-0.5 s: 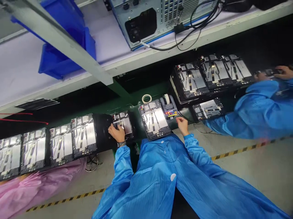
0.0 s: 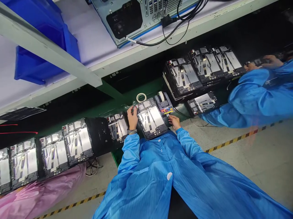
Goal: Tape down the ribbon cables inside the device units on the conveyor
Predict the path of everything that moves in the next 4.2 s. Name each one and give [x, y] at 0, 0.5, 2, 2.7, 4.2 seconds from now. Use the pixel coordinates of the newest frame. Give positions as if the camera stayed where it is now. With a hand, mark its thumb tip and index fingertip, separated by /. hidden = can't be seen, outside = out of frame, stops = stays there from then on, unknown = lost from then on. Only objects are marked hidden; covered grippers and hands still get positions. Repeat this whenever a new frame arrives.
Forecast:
thin pale pry stick: hidden [168, 116] [146, 90] [145, 93] [146, 94]
left hand: [135, 108]/[134, 106] [136, 107]/[135, 105] [151, 103]/[149, 99] stops
right hand: [168, 115]/[170, 117] [167, 114]/[169, 116] [153, 103]/[145, 90] [154, 102]/[146, 95] [152, 104]/[147, 95]

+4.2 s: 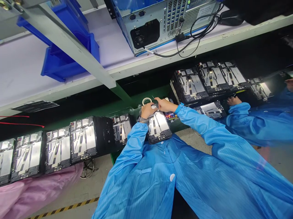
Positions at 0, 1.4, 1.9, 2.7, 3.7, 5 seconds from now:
thin pale pry stick: [154, 99] [153, 98] [162, 95] [154, 105] [144, 109] [147, 117]
left hand: [157, 108]/[155, 104] [158, 108]/[155, 104] [158, 108]/[155, 104] [141, 112]/[140, 108] [144, 116]/[140, 111] [144, 115]/[140, 110]
right hand: [159, 109]/[154, 100] [159, 109]/[153, 98] [159, 106]/[162, 93] [155, 114]/[154, 104] [147, 113]/[141, 109] [146, 119]/[144, 115]

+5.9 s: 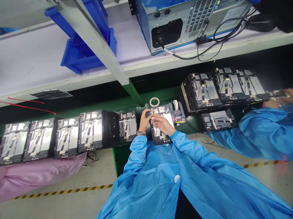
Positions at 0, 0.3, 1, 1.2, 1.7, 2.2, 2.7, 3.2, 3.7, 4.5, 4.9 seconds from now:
open tablet unit with silver battery: [162, 125] [162, 125] [162, 125] [162, 125] [162, 125] [163, 124] [136, 125] [126, 127] stops
thin pale pry stick: [155, 119] [155, 119] [156, 119] [156, 122] [165, 121] [173, 119] [180, 121] [186, 123] [180, 125] [165, 98] [163, 98]
left hand: [151, 115]/[151, 111] [152, 115]/[152, 112] [152, 116]/[152, 113] [151, 116]/[152, 113] [151, 115]/[152, 112] [152, 117]/[147, 111] [129, 127]/[125, 123] [120, 128]/[116, 124] [148, 114]/[147, 110] [165, 112]/[163, 106] [164, 111]/[163, 106]
right hand: [155, 119]/[153, 116] [155, 119]/[153, 115] [156, 116]/[153, 116] [156, 119]/[152, 121] [158, 119]/[154, 117] [171, 121]/[170, 116] [148, 134]/[147, 125] [184, 122]/[184, 124] [178, 125]/[180, 126] [166, 108]/[166, 96] [166, 110]/[163, 97]

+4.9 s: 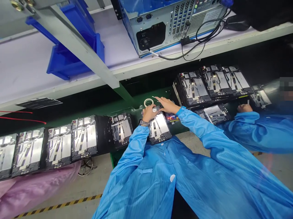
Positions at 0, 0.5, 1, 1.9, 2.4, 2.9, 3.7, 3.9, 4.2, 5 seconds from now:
thin pale pry stick: [155, 98] [157, 98] [155, 99] [156, 98] [156, 98] [162, 102] [146, 111] [145, 110] hidden hidden
left hand: [158, 111]/[156, 106] [158, 111]/[156, 107] [158, 111]/[155, 107] [158, 111]/[155, 107] [158, 111]/[155, 107] [157, 110]/[154, 106] [145, 119]/[142, 115] stops
right hand: [159, 110]/[155, 97] [159, 110]/[156, 97] [160, 109]/[155, 100] [158, 112]/[153, 104] [159, 113]/[157, 99] [161, 108]/[161, 103] [149, 117]/[143, 113] [148, 115]/[141, 111] [147, 114]/[139, 111] [146, 115]/[140, 113]

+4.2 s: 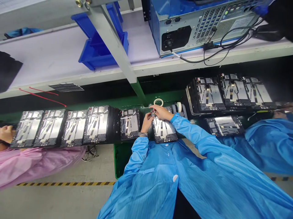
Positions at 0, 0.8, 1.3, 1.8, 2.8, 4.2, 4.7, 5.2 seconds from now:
open tablet unit with silver battery: [164, 125] [164, 125] [164, 125] [164, 125] [164, 125] [153, 123] [128, 123] [128, 123]
thin pale pry stick: hidden hidden [157, 110] [157, 120] [160, 119] hidden hidden hidden
left hand: [153, 116]/[152, 113] [154, 115]/[152, 113] [154, 115]/[152, 113] [153, 116]/[150, 110] [153, 116]/[154, 114] [147, 124]/[145, 118] [124, 121]/[118, 120] [125, 122]/[120, 120]
right hand: [157, 113]/[149, 108] [156, 113]/[150, 111] [157, 114]/[155, 109] [156, 118]/[155, 116] [159, 119]/[155, 118] [162, 129]/[161, 121] [133, 130]/[135, 123] unknown

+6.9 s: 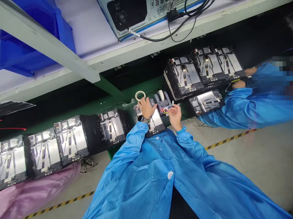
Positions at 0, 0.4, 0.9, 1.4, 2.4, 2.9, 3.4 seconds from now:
thin pale pry stick: [173, 106] [149, 91] [150, 92] [147, 93] [150, 90] [151, 88] [156, 93]
right hand: [168, 111]/[172, 106] [153, 102]/[149, 91] [154, 103]/[150, 92] [154, 101]/[148, 94] [152, 105]/[146, 97] [153, 103]/[151, 90] [154, 103]/[156, 94]

